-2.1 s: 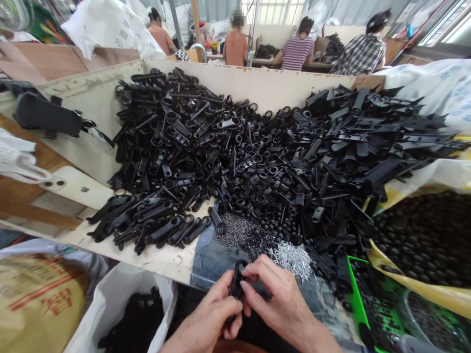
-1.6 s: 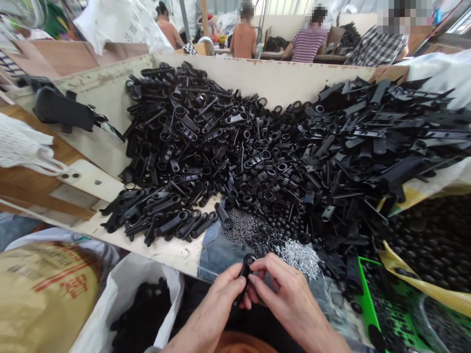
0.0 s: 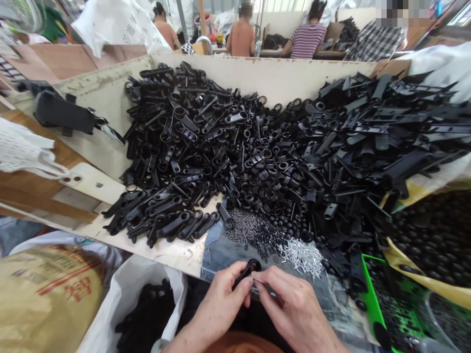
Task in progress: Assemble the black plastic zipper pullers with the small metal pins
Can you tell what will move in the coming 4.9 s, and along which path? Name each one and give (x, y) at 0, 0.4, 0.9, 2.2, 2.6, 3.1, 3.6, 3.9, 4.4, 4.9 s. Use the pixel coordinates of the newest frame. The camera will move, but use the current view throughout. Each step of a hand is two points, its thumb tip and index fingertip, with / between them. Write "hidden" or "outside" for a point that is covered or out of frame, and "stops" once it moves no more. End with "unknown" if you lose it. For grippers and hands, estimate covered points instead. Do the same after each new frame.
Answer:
black ring-ended puller body: (246, 275) (239, 269) (241, 270) (236, 273) (237, 272) (226, 257) (229, 246) (230, 241) (239, 247) (242, 248)
flat black puller cover: hidden hidden hidden hidden hidden hidden hidden (300, 219) (249, 257) (249, 257)
thin metal pick tool: (258, 280) (260, 277) (251, 275) (247, 278) (246, 277) (285, 269) (312, 201) (338, 218) (290, 266) (290, 270)
left hand: (255, 274)/(258, 282) (249, 268)/(253, 267) (250, 269)/(252, 265) (242, 273)/(246, 268) (244, 271)/(246, 269) (234, 249)/(235, 254) unknown
right hand: (260, 279)/(252, 289) (272, 286)/(255, 281) (262, 285)/(250, 296) (254, 290)/(243, 296) (255, 288)/(243, 290) (293, 276)/(278, 266) (304, 195)/(302, 200) (305, 216)/(302, 224) (258, 267)/(254, 268) (258, 272)/(252, 271)

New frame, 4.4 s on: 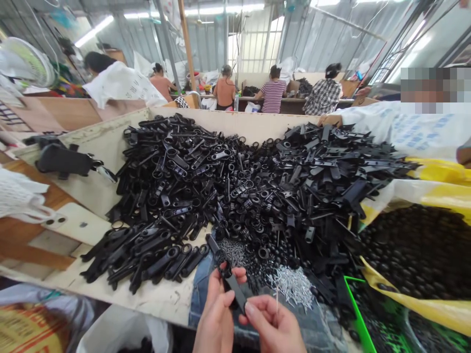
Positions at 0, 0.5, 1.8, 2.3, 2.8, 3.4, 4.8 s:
black ring-ended puller body: (229, 282) (232, 283) (226, 294) (189, 290) (194, 282) (188, 259) (196, 263)
flat black puller cover: (238, 293) (238, 293) (225, 300) (184, 296) (188, 287) (184, 261) hidden
black ring-ended puller body: (213, 245) (213, 245) (213, 245) (213, 245) (213, 245) (214, 246) (240, 308)
thin metal pick tool: (277, 298) (279, 303) hidden hidden (217, 266) (219, 241) hidden
left hand: (230, 286)/(229, 267) (235, 280)/(233, 272) (231, 301)/(234, 290) (187, 298)/(191, 285) (182, 289)/(187, 284) (183, 264)/(189, 257) (244, 299)/(253, 298)
right hand: (247, 302)/(245, 306) (247, 308)/(243, 310) (224, 296)/(226, 295) (179, 294)/(186, 293) (194, 280)/(197, 274) (218, 253)/(219, 251) (252, 294)/(244, 294)

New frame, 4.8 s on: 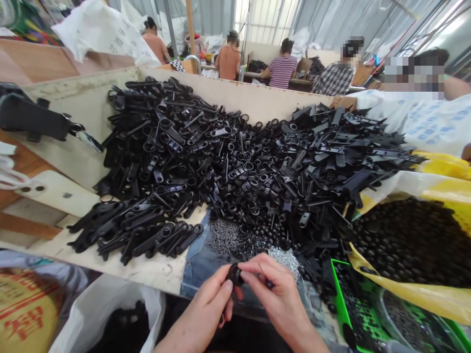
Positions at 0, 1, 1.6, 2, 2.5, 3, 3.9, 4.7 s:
black ring-ended puller body: (231, 282) (228, 310) (235, 316) (235, 323) (222, 291) (219, 292) hidden (197, 269)
thin metal pick tool: hidden hidden hidden hidden (257, 274) (247, 278) hidden hidden
left hand: (236, 275)/(244, 274) (241, 315)/(245, 298) (243, 323)/(239, 298) (242, 330)/(251, 312) (221, 300)/(227, 275) (230, 299)/(215, 279) unknown
right hand: (244, 271)/(236, 271) (248, 304)/(236, 303) (256, 312)/(240, 309) (250, 313)/(243, 292) (233, 280)/(229, 271) (226, 285)/(220, 272) (244, 280)/(238, 262) (231, 258)/(226, 261)

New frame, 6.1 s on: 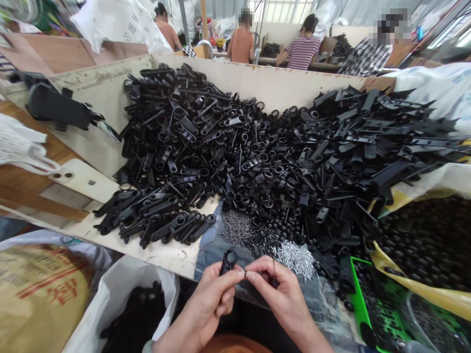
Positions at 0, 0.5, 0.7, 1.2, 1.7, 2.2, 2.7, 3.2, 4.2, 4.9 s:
black ring-ended puller body: (227, 268) (234, 276) (237, 283) (239, 281) (238, 279) (234, 271) (234, 270) (233, 272) hidden (233, 252)
thin metal pick tool: (274, 267) (282, 281) (286, 281) hidden hidden hidden hidden hidden (297, 202) (283, 239)
left hand: (246, 268)/(238, 275) (252, 273)/(241, 282) (249, 292)/(248, 280) (247, 304)/(251, 291) (246, 286)/(245, 278) (243, 271)/(243, 275) (241, 270)/(239, 267) (240, 272)/(238, 266) unknown
right hand: (249, 272)/(244, 275) (255, 278)/(249, 276) (258, 278)/(252, 276) (249, 277)/(245, 283) (248, 280)/(242, 286) (262, 277)/(254, 265) (258, 283)/(242, 277) (259, 282)/(243, 277) (300, 213)/(294, 204) (245, 268)/(243, 261)

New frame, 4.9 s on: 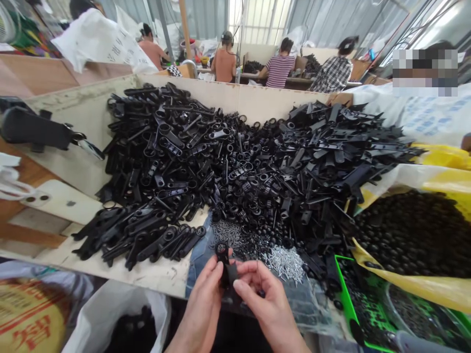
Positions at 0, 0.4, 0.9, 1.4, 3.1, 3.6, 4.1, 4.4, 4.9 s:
black ring-ended puller body: (224, 265) (230, 272) (227, 274) (241, 283) hidden hidden hidden hidden hidden
flat black puller cover: (233, 278) (235, 282) (226, 282) (238, 291) hidden hidden hidden hidden hidden
black ring-ended puller body: hidden hidden hidden hidden hidden hidden (249, 163) (242, 255) (239, 298)
small round black insert: hidden hidden hidden hidden (274, 258) (273, 259) (272, 260) (271, 261) (249, 283)
thin metal pick tool: (271, 245) (262, 276) hidden hidden (297, 251) (300, 257) (303, 265) (305, 271) hidden
left hand: (224, 259)/(229, 251) (228, 266)/(234, 258) (236, 273)/(238, 265) (237, 286)/(230, 257) (218, 189)/(220, 190) (233, 180)/(237, 177) (258, 163)/(256, 155) (248, 236)/(252, 235) (245, 279)/(254, 284)
right hand: (235, 280)/(234, 273) (237, 278)/(236, 279) (235, 279)/(239, 290) (235, 283)/(240, 282) (281, 249)/(265, 253) unknown

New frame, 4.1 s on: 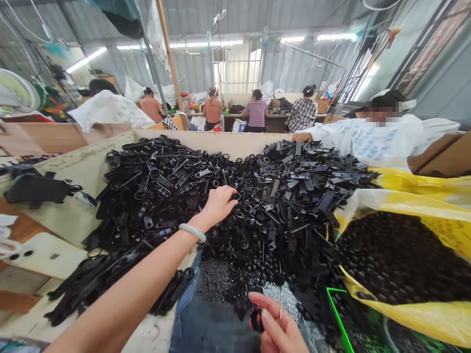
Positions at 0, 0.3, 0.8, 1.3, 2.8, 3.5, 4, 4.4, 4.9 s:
black ring-ended puller body: (233, 198) (225, 300) outside outside outside outside (197, 350) (214, 302) (202, 328)
small round black insert: (255, 303) (252, 304) (233, 335) (234, 341) outside (216, 347) (203, 339) (218, 296) (208, 321)
left hand: (239, 198)/(238, 190) (230, 277)/(237, 274) (229, 330)/(242, 336) (232, 338)/(246, 352) outside/(243, 351) outside/(212, 343) (204, 351)/(206, 334) (212, 304)/(215, 306) (205, 325)/(207, 337)

